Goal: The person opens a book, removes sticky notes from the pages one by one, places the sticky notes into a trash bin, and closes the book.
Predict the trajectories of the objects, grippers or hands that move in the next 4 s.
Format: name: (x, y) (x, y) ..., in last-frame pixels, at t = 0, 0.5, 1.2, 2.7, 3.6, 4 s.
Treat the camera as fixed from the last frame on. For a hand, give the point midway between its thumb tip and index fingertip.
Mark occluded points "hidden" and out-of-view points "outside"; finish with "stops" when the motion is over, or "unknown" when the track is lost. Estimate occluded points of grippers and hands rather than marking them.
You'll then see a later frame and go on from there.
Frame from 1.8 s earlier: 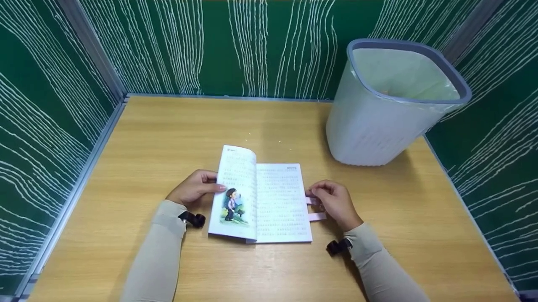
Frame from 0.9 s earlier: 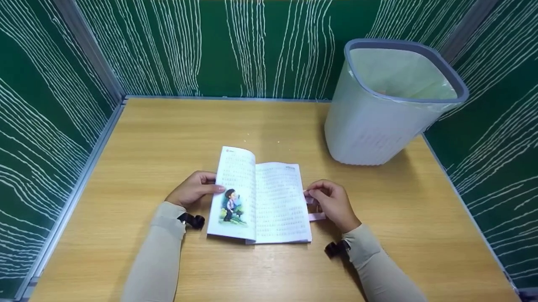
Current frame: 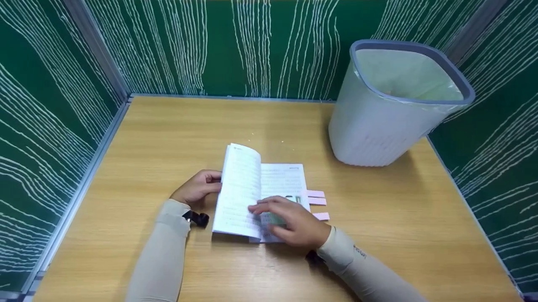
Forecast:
green square sticky note: (280, 211) (280, 211) (282, 212) (293, 205) (289, 196) (298, 198)
right hand: (272, 217) (270, 219) (281, 216) (301, 192) (310, 182) (315, 177)

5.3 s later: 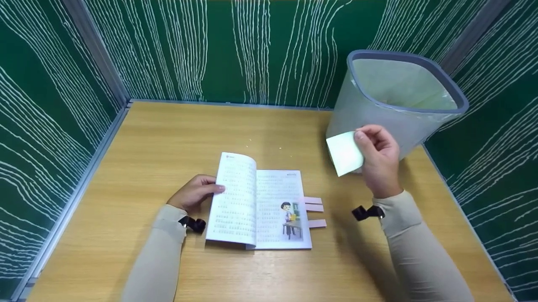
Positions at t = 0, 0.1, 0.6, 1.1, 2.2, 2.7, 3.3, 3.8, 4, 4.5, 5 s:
green square sticky note: (346, 153) (346, 149) (358, 127) (374, 107) (406, 72) (408, 66) (403, 74) (402, 84) (403, 84) (407, 87) hidden
right hand: (367, 132) (370, 127) (391, 106) (410, 86) (448, 50) (449, 42) (439, 51) (434, 60) (436, 60) (441, 61) (439, 65)

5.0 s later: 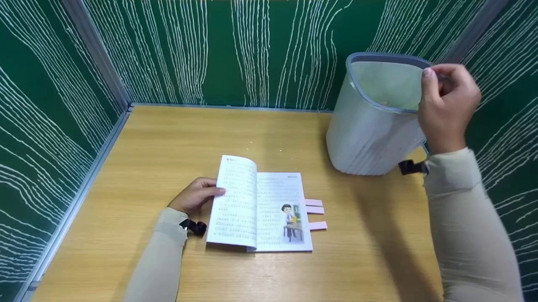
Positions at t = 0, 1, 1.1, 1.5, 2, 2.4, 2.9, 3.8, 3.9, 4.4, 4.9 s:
right hand: (437, 68) (346, 160) (338, 170) (323, 186) (321, 194) (320, 196) stops

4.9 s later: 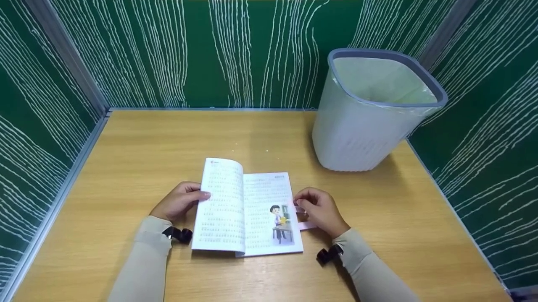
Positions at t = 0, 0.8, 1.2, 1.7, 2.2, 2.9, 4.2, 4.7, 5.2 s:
pink sticky tab: (297, 201) (296, 201) (296, 201) (294, 201) (297, 203) (299, 192) (295, 201) (308, 178) (328, 149)
right hand: (307, 198) (307, 198) (308, 198) (308, 198) (309, 202) (313, 193) (313, 202) (331, 180) (352, 153)

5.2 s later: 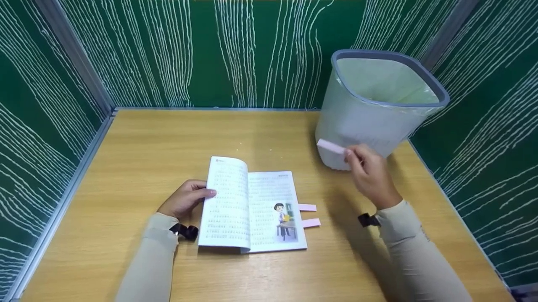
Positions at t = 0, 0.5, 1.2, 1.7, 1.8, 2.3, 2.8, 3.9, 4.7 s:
pink sticky tab: (332, 148) (349, 117) (379, 78) (381, 74) (379, 79) (389, 79) hidden hidden hidden
right hand: (355, 152) (372, 121) (402, 82) (405, 77) (404, 80) (406, 85) (397, 83) (316, 198) (305, 195)

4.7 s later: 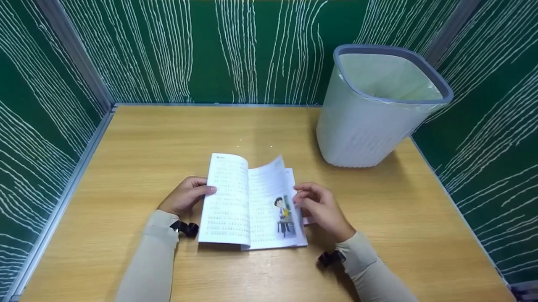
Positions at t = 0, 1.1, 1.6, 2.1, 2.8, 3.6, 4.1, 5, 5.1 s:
green square sticky note: hidden (269, 218) (272, 217) (272, 214) (272, 206) (277, 201) (281, 196) (296, 179) (296, 179)
right hand: (306, 193) (267, 215) (277, 217) (277, 210) (285, 203) (294, 198) (302, 195) (317, 180) (318, 179)

